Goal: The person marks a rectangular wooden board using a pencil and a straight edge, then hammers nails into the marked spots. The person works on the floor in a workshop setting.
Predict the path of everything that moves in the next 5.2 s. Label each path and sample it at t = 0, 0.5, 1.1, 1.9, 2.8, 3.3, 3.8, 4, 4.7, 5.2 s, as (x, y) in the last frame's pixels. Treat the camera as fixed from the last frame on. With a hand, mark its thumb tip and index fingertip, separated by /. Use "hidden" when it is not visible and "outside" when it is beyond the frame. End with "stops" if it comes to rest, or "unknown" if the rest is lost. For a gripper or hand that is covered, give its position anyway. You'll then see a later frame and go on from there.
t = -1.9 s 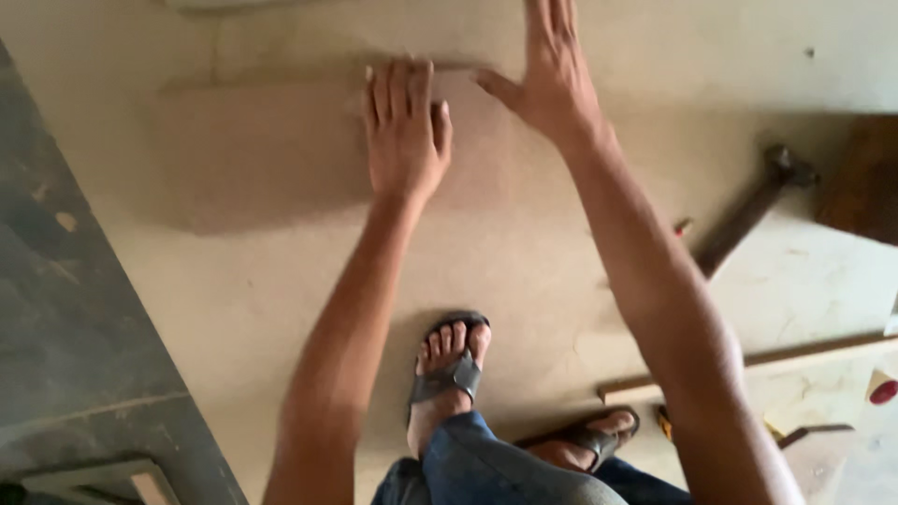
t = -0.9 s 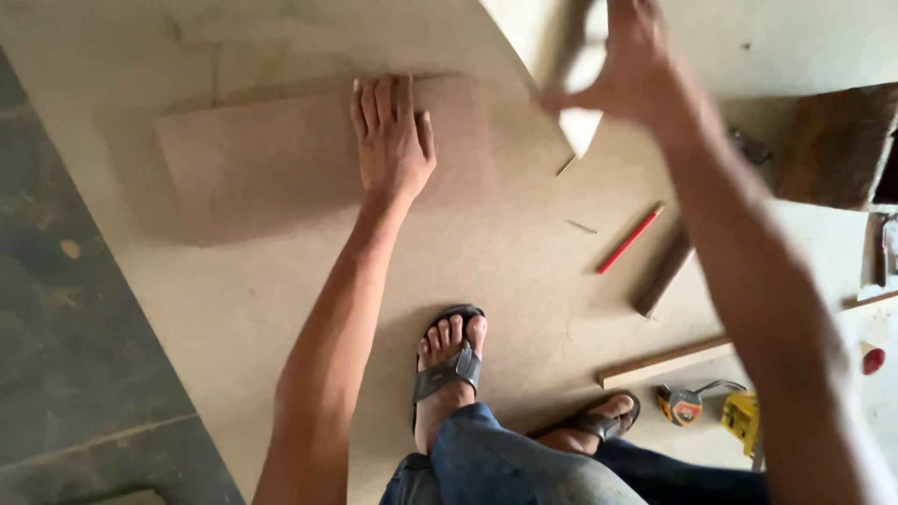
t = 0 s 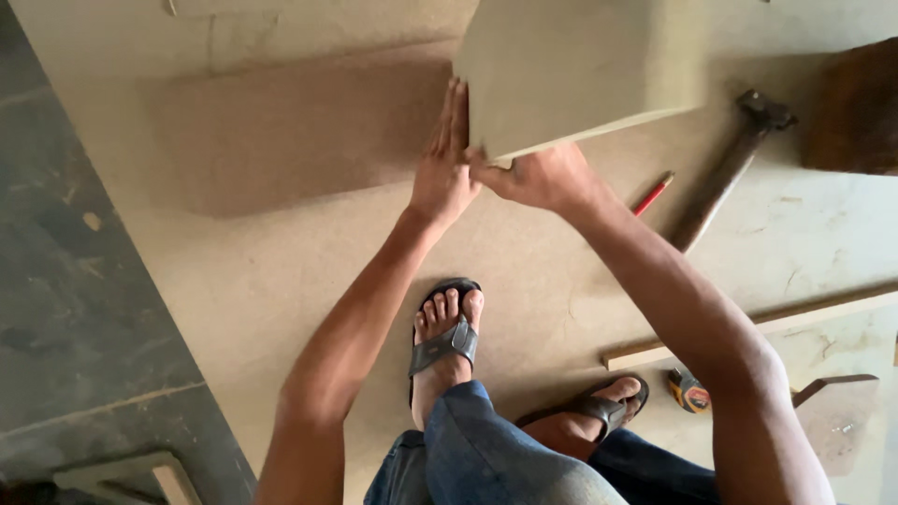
grey-green rectangular board: (575, 63) (604, 107) (625, 122) (632, 124) (610, 133) (608, 133) (591, 137) (568, 136) (629, 100) (670, 143)
red pencil: (650, 198) (650, 198) (650, 198) (650, 198) (650, 198) (650, 198) (650, 198) (650, 198) (589, 86) outside
left hand: (485, 150)/(460, 87) (483, 171)/(460, 96) (489, 169)/(473, 106) (487, 169)/(471, 107) (485, 166)/(466, 108) (488, 164)/(467, 107) (485, 173)/(465, 108) (486, 167)/(464, 110) (491, 170)/(469, 108) (493, 176)/(478, 116)
right hand: (481, 159)/(483, 118) (491, 136)/(496, 132) (507, 144)/(509, 139) (500, 148)/(503, 141) (485, 158)/(500, 135) (488, 155)/(498, 140) (479, 181)/(508, 141) (556, 186)/(588, 146) (654, 60)/(664, 36) (514, 21)/(496, 16)

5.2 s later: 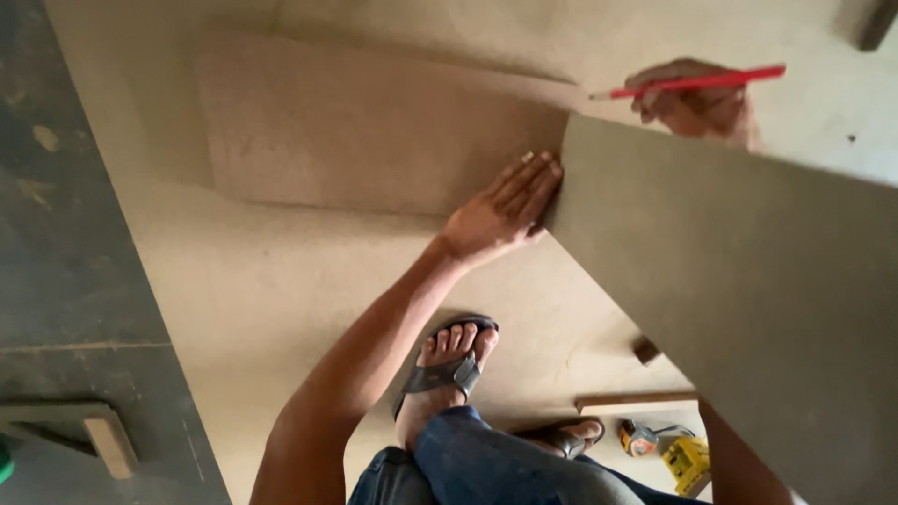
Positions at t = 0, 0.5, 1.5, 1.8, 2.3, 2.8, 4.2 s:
brown rectangular board: (386, 133) (386, 133) (386, 133) (386, 133) (386, 133) (400, 134) (496, 167)
grey-green rectangular board: (744, 288) (743, 286) (738, 287) (737, 287) (729, 238) (745, 212) (667, 190)
red pencil: (690, 83) (661, 99) (668, 96) (680, 93) (642, 187) (607, 273) (543, 254)
left hand: (542, 225)/(554, 169) (545, 227)/(557, 173) (548, 228)/(557, 174) (546, 221)/(557, 173) (540, 223)/(551, 166) (407, 205)/(366, 125) (511, 188)/(487, 136)
right hand: (647, 109)/(630, 96) (623, 115)/(609, 110) (634, 107)/(616, 107) (650, 111)/(630, 110) (630, 238)/(659, 216) (603, 220)/(605, 225) (531, 194)/(531, 190)

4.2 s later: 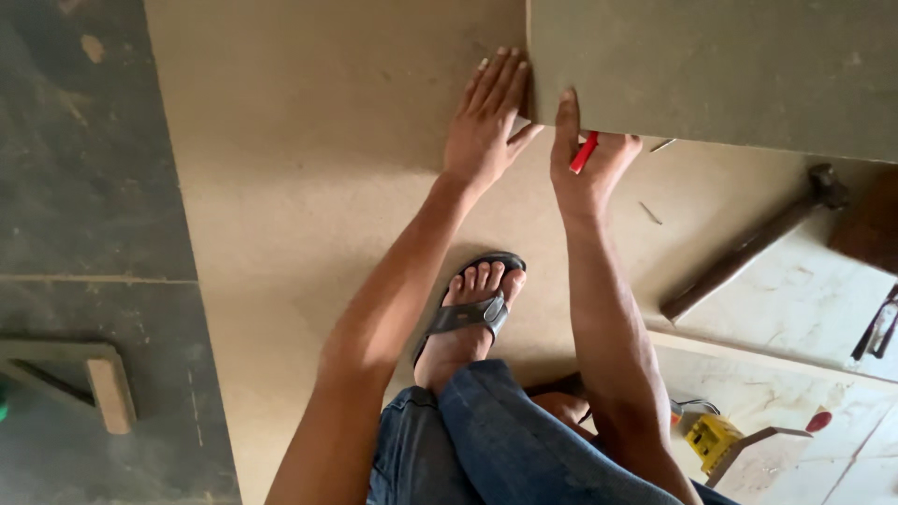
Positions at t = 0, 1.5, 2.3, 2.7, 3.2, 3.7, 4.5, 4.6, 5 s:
grey-green rectangular board: (716, 70) (715, 84) (721, 91) (713, 97) (733, 75) (713, 89) (714, 91) (715, 92) (709, 84)
red pencil: (584, 151) (579, 148) (576, 148) (591, 169) (622, 52) outside outside outside outside
left hand: (541, 123)/(522, 58) (538, 120)/(525, 61) (534, 120)/(526, 62) (538, 119)/(527, 61) (545, 122)/(530, 66) stops
right hand: (572, 90)/(571, 89) (567, 88)/(569, 86) (562, 93)/(569, 91) (557, 137)/(594, 110) (723, 26)/(746, 10) (722, 21)/(740, 8) (732, 81)/(745, 72) stops

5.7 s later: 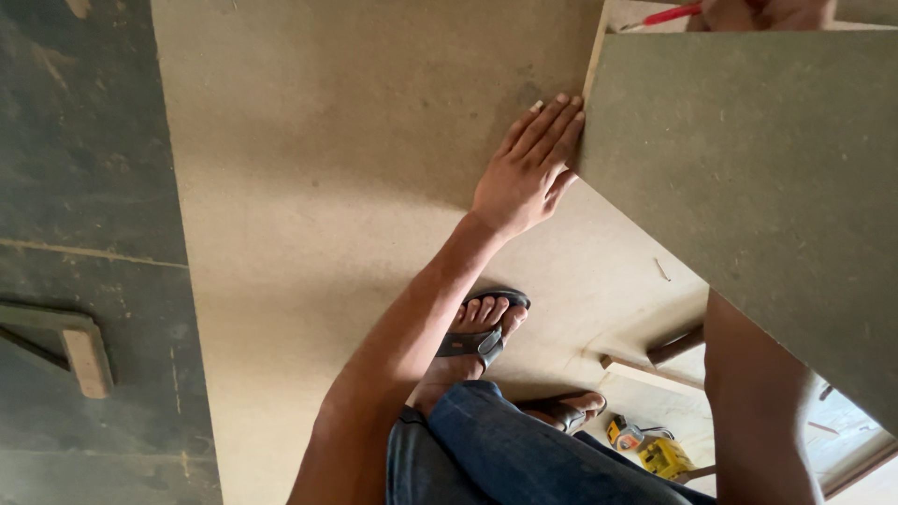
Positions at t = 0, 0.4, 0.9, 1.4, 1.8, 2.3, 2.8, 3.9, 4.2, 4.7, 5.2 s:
brown rectangular board: (643, 14) (643, 14) (643, 14) (643, 14) (643, 14) (643, 14) (643, 14) (574, 123) (559, 146) (518, 141) (518, 141)
grey-green rectangular board: (751, 182) (753, 180) (764, 186) (741, 196) (721, 185) (529, 123) outside (517, 59) stops
red pencil: (671, 14) (658, 16) (684, 91) (714, 179) (745, 270) (709, 266) (722, 264) (769, 275) stops
small metal nail: (661, 269) (661, 269) (661, 269) (661, 269) (661, 269) (661, 269) (661, 269) (661, 269) (657, 262) (650, 246) (682, 132)
left hand: (576, 171)/(580, 114) (575, 170)/(579, 113) (570, 169)/(577, 112) (579, 174)/(571, 102) (606, 148)/(606, 126) (470, 107)/(474, 93) outside unknown
right hand: (769, 146)/(779, 138) (766, 140)/(775, 132) (776, 130)/(783, 122) (728, 187)/(727, 167) (731, 231)/(715, 214) (701, 227)/(676, 192) (716, 227)/(699, 206) (677, 277)/(706, 261) (661, 279)/(669, 277) (650, 232)/(672, 227) (734, 289)/(780, 303)

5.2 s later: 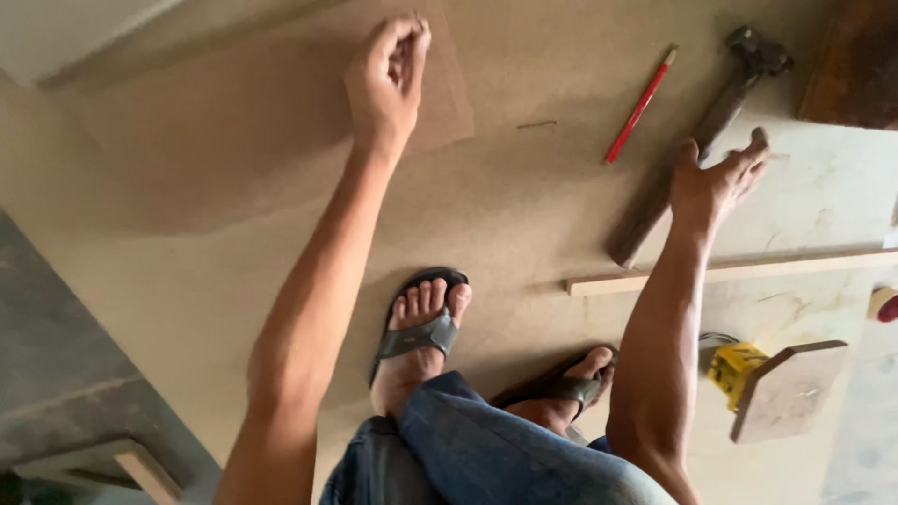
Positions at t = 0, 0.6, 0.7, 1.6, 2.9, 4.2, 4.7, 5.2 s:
wooden-handled hammer: (697, 146) (564, 89) (560, 77) (539, 57) (533, 44) (542, 7) (542, 8) outside
small metal nail: (418, 18) (441, 28) hidden hidden (443, 29) stops
left hand: (422, 32)/(420, 33) (437, 31)/(434, 28) stops
right hand: (686, 138)/(746, 122) (567, 74)/(557, 57) (554, 50)/(548, 24) (537, 87)/(527, 88) (529, 92)/(522, 95) (539, 47)/(529, 54) (541, 34)/(531, 55) (542, 36)/(530, 53)

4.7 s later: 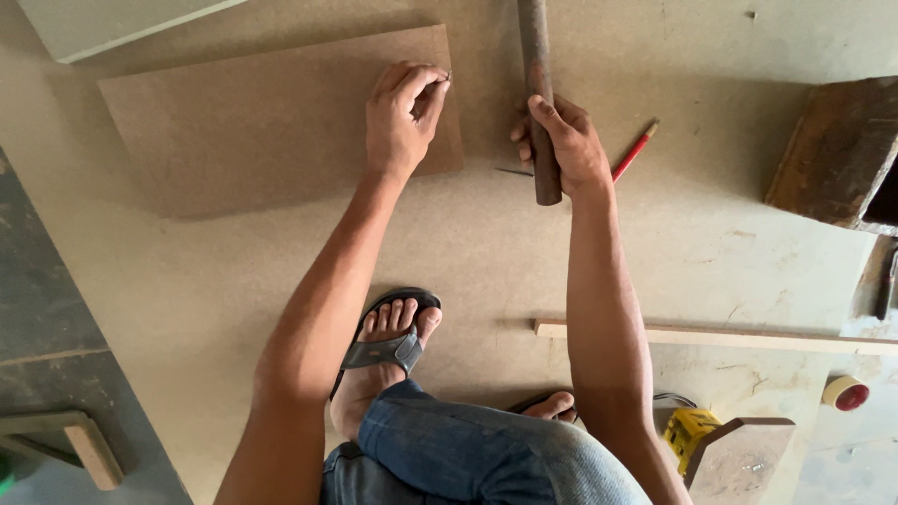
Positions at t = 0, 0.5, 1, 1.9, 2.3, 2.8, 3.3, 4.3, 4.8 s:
wooden-handled hammer: (537, 73) (536, 66) (532, 62) (535, 60) (535, 59) (536, 61) (536, 60) (538, 60) (551, 45)
right hand: (535, 95)/(526, 110) (536, 96)/(525, 109) (533, 93)/(522, 106) (537, 95)/(523, 105) (538, 94)/(524, 105) (542, 94)/(527, 107) (541, 92)/(525, 103) (544, 94)/(528, 104) (544, 92)/(542, 83)

